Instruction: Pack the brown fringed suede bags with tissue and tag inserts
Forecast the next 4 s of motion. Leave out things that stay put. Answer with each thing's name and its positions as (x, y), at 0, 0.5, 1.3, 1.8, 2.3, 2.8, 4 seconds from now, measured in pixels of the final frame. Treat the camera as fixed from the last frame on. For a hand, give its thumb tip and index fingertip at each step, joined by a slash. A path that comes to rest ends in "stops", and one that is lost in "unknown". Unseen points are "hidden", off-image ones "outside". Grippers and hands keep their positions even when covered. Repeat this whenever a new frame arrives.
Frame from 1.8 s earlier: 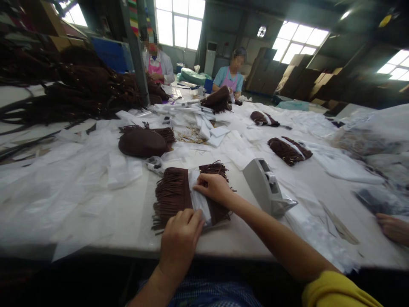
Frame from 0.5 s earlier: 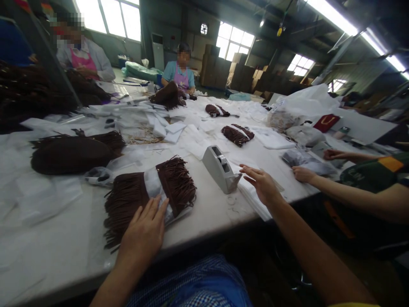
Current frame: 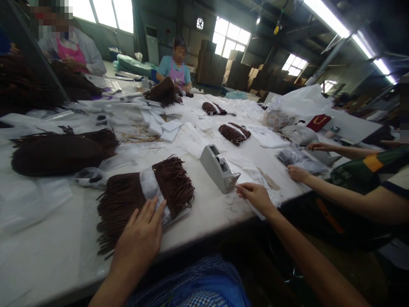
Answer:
brown fringed suede bag with white tissue band: (146, 200) (146, 199) (147, 197) (149, 198) (152, 195) (160, 199) (160, 192)
left hand: (158, 220)/(165, 201) (156, 220)/(165, 200) (156, 223)/(165, 200) (159, 219)/(164, 199) (173, 221)/(165, 197) (173, 227)/(169, 202) (181, 190)/(179, 174)
right hand: (235, 185)/(235, 187) (169, 187)/(160, 191) (143, 164)/(135, 161) (185, 170)/(179, 167) (189, 193)/(189, 189) (198, 203)/(194, 196) (199, 208)/(194, 209)

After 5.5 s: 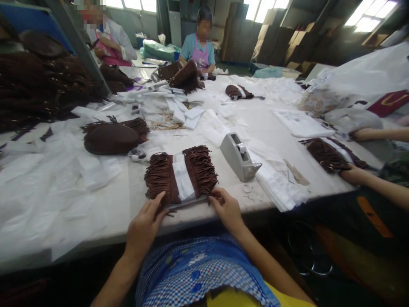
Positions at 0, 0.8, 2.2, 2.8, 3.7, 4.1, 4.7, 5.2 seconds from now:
brown fringed suede bag with white tissue band: (181, 177) (184, 173) (180, 172) (181, 169) (181, 167) (182, 170) (184, 165) (181, 169)
left hand: (167, 209)/(165, 194) (189, 197)/(191, 187) (214, 163)/(218, 162) (214, 163)/(216, 162) (214, 162)/(216, 163) (213, 163)/(215, 162) (211, 176)/(215, 166) (194, 194)/(198, 179)
right hand: (211, 197)/(211, 194) (217, 187)/(218, 185) (213, 173)/(210, 176) (215, 182)/(215, 185) (211, 167)/(211, 171) (222, 180)/(221, 181) (216, 175)/(215, 172) (198, 166)/(193, 159)

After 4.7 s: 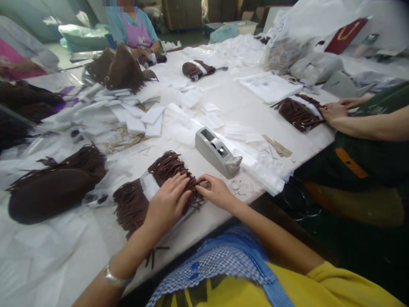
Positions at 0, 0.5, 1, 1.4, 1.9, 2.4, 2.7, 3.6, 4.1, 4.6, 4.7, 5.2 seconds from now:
brown fringed suede bag with white tissue band: (155, 196) (154, 201) (154, 208) (164, 217) (166, 217) (165, 215) (163, 218) (165, 217) (164, 216) (163, 216) (164, 214) (166, 217)
left hand: (191, 195)/(193, 180) (179, 224)/(177, 205) (147, 254)/(152, 239) (173, 248)/(175, 226) (184, 243)/(186, 220) (183, 242)/(184, 221) (184, 242)/(184, 221) (184, 241)/(185, 220) (185, 241)/(185, 219) (185, 242)/(185, 219) (184, 242)/(185, 219) (149, 268)/(153, 253)
right hand: (198, 188)/(196, 184) (173, 188)/(165, 181) (176, 217)/(172, 215) (188, 197)/(188, 195) (187, 181)/(183, 180) (187, 168)/(186, 168) (182, 186)/(174, 184) (198, 197)/(189, 198) (203, 208)/(199, 208) (209, 216)/(202, 217) (217, 197)/(211, 201) (211, 221)/(200, 227)

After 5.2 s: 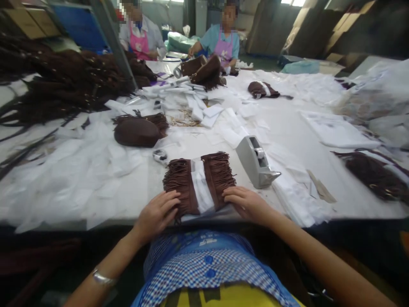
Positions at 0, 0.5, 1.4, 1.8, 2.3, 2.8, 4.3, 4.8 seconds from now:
brown fringed suede bag with white tissue band: (199, 183) (198, 185) (198, 187) (198, 188) (197, 188) (194, 189) (251, 137) (274, 135)
left hand: (174, 210)/(179, 202) (169, 188)/(177, 186) unknown
right hand: (233, 206)/(222, 205) (202, 192)/(196, 180) (204, 190)/(197, 181) (204, 191)/(197, 181) (204, 191)/(197, 182) (204, 193)/(198, 183) (292, 108)/(274, 126) unknown

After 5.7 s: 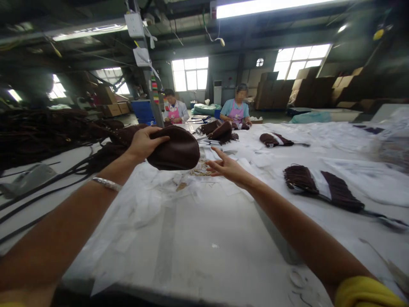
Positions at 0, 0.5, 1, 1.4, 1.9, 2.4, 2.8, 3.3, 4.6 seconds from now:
brown fringed suede bag: (167, 148) (212, 244) (211, 240) (211, 241) (213, 242) (212, 239) (211, 239) (213, 243) (209, 244)
left hand: (169, 136)/(167, 132) (198, 257)/(192, 237) (202, 267)/(189, 246) (200, 260)/(192, 251) (183, 253)/(185, 235) (188, 248)/(189, 249) (193, 272)/(189, 255) (203, 278)/(197, 265) (210, 270)/(214, 270)
right hand: (207, 162)/(210, 147) (231, 268)/(235, 237) (234, 264)/(238, 241) (233, 262)/(232, 249) (244, 267)/(238, 255) (243, 265)/(243, 259) (241, 263)/(242, 256) (242, 262)/(241, 254) (248, 271)/(245, 266)

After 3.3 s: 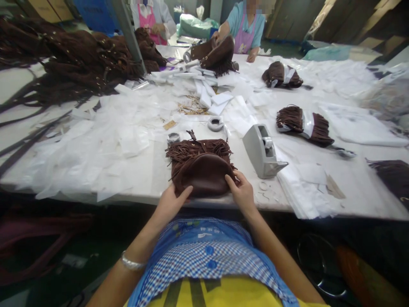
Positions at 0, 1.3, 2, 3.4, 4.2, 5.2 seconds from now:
brown fringed suede bag: (202, 167) (201, 167) (201, 165) (195, 167) stops
left hand: (193, 186)/(188, 181) (200, 182)/(202, 181) (209, 183)/(215, 180) (177, 181)/(169, 172) (175, 174)/(172, 163) (169, 176)/(169, 171)
right hand: (226, 177)/(226, 173) (230, 182)/(228, 179) (199, 209)/(200, 187) (192, 179)/(186, 167) (196, 170)/(192, 154) (196, 172)/(191, 159)

